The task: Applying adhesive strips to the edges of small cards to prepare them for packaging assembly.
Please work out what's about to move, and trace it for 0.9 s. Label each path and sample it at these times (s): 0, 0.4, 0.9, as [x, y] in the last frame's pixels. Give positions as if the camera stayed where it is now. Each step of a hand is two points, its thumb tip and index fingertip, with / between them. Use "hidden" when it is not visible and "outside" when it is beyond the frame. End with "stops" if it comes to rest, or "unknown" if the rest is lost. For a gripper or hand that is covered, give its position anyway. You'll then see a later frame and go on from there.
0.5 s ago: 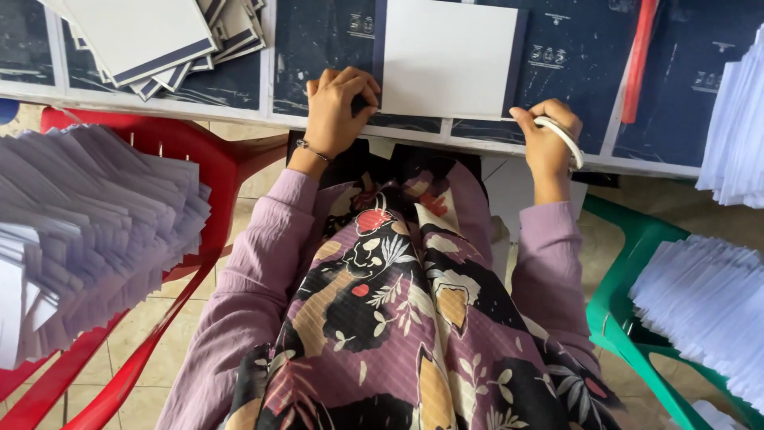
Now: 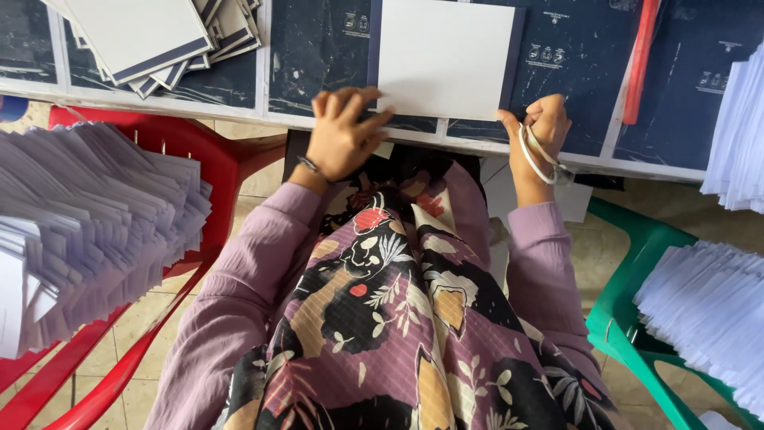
white card with navy borders: [445, 57] [449, 56] [427, 48]
roll of white adhesive tape: [543, 155] [535, 162] [433, 178]
left hand: [387, 130]/[392, 112] [489, 146]/[495, 119] [387, 103]/[400, 102]
right hand: [495, 113]/[529, 117] [497, 115]/[521, 130] [401, 148]/[398, 134]

